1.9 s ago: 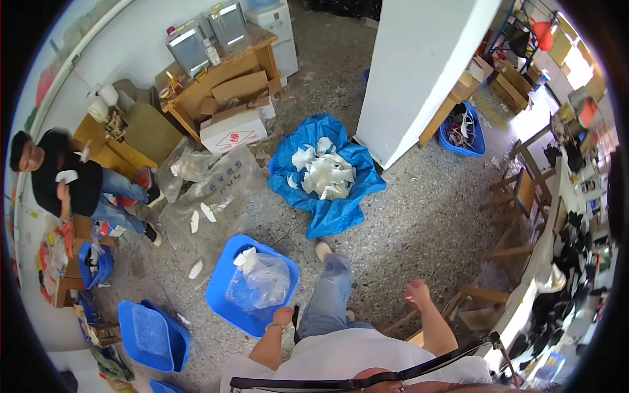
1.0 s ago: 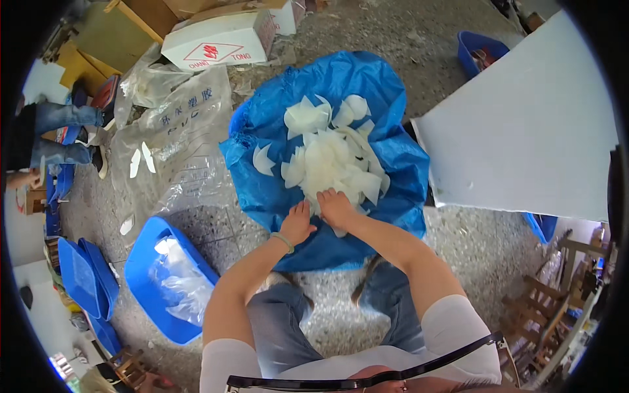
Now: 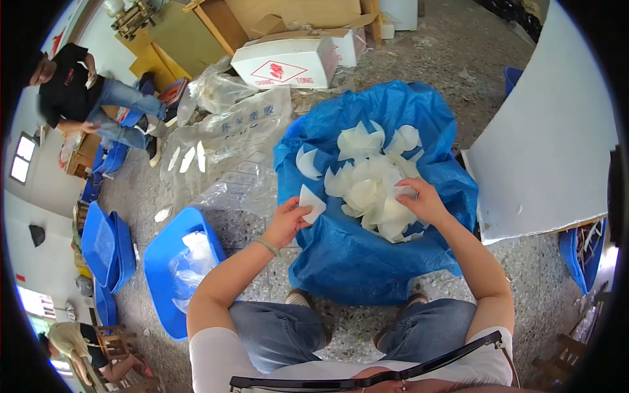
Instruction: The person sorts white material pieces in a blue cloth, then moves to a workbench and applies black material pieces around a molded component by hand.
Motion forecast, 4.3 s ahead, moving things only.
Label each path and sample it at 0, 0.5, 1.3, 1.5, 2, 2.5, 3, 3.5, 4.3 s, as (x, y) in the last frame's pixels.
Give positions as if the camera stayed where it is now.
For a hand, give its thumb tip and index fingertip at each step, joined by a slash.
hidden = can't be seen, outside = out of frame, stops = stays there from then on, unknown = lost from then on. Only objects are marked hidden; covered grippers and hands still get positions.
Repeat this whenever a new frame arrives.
white half-moon material piece: (312, 203) (334, 220) (231, 153) (304, 165) (319, 190) (319, 184) (321, 180) (346, 189) hidden
left hand: (310, 208)/(313, 201) (335, 226)/(333, 223) (223, 167)/(224, 159) (281, 173)/(289, 157) (298, 195)/(307, 176) (293, 189)/(293, 159) (289, 181)/(298, 159) (303, 178)/(311, 170) (302, 201)/(289, 204)
right hand: (402, 204)/(400, 186) (363, 249)/(366, 229) (344, 254)/(345, 239) (341, 206)/(339, 181) (359, 191)/(350, 187) (359, 197)/(353, 191) (364, 197)/(355, 190) (380, 179)/(381, 175) (405, 224)/(405, 221)

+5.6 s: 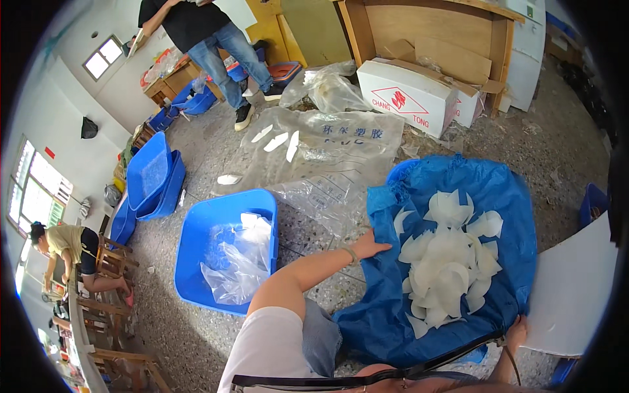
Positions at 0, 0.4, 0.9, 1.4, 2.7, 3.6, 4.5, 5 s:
blue woven plastic cloth: (444, 260) (436, 267) (428, 279) stops
blue plastic basin: (450, 251) (440, 261) (432, 273) stops
left hand: (392, 245)/(378, 230) (373, 245)/(368, 234) (356, 222)/(349, 208) (387, 225)/(386, 212) (366, 191)/(367, 188) (273, 270)/(294, 269) (343, 373)/(368, 373) (358, 380)/(386, 371)
right hand: (521, 317)/(526, 318) (484, 351)/(479, 351) (470, 386)/(468, 384) (425, 274)/(423, 264) (446, 332)/(454, 339) (433, 326)/(439, 325) (425, 321)/(415, 307) (419, 329)/(413, 323)

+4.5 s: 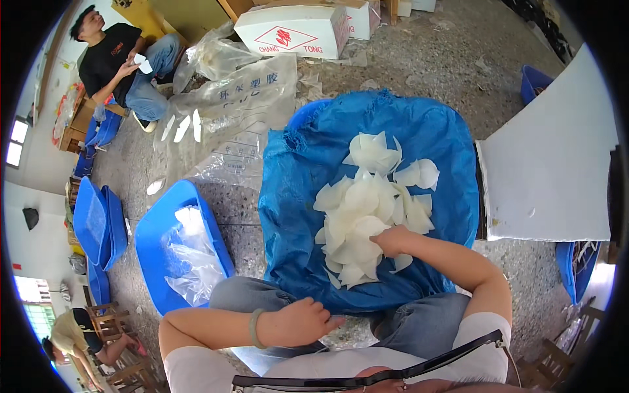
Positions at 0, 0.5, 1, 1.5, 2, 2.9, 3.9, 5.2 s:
white rounded material piece: (418, 174) (418, 174) (405, 176) (401, 172) hidden hidden hidden hidden
white half-moon material piece: hidden hidden hidden hidden hidden (374, 163) (440, 136) (390, 130)
left hand: (319, 332)/(344, 322) (336, 334)/(360, 314) (329, 334)/(354, 315) (329, 335)/(354, 316) (329, 335)/(352, 317) (327, 329)/(349, 310) (335, 183)/(344, 171) (327, 178)/(334, 163)
right hand: (381, 246)/(365, 235) (378, 256)/(371, 252) (410, 183)/(417, 171) (402, 191)/(407, 175) (370, 208)/(373, 192) (384, 157)/(377, 153) (457, 133)/(456, 127) (397, 131)/(392, 131)

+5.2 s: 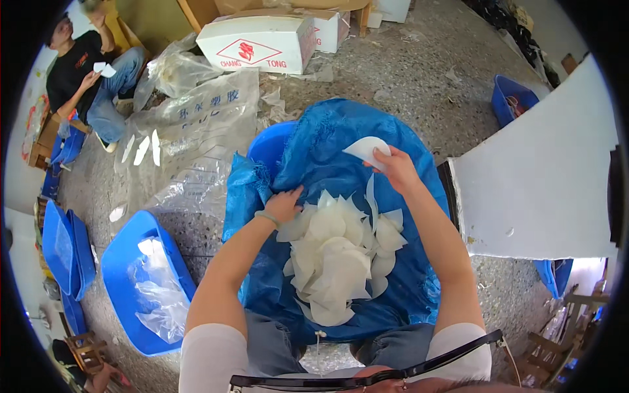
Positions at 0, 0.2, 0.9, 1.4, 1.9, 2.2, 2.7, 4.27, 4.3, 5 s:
white half-moon material piece: (369, 151) (358, 180) (341, 275) (339, 277) hidden hidden hidden hidden hidden hidden
left hand: (300, 201)/(307, 184) (329, 182)/(332, 174) (312, 274)/(317, 266) (305, 288)/(307, 278) outside outside outside unknown
right hand: (377, 153)/(371, 152) (370, 177)/(360, 174) (350, 269)/(346, 261) (366, 288)/(366, 275) outside/(405, 384) outside (467, 383)/(474, 366) unknown

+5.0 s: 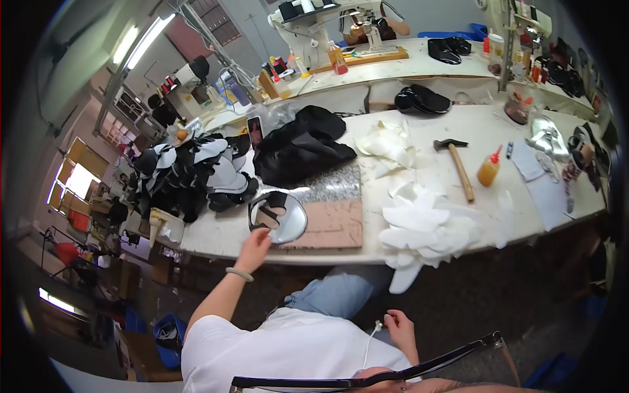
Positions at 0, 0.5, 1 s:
left hand: (272, 240)/(269, 232) (269, 207)/(268, 196) (268, 195)/(275, 193)
right hand: (385, 320)/(388, 316) (306, 231)/(307, 225) (315, 219)/(319, 216)

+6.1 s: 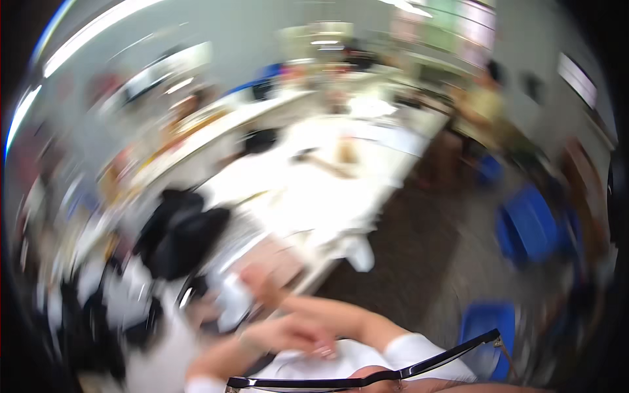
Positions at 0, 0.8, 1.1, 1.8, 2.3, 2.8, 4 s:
black and grey shoe upper: (218, 303) (195, 305) (195, 312) (194, 315) (190, 303) (177, 286) (177, 286)
right hand: (242, 284)/(239, 282) (253, 275)/(254, 277) (248, 283)/(250, 286) (248, 278)/(249, 282) (249, 289)/(249, 292) (248, 238)/(248, 235) (185, 205)/(190, 205)

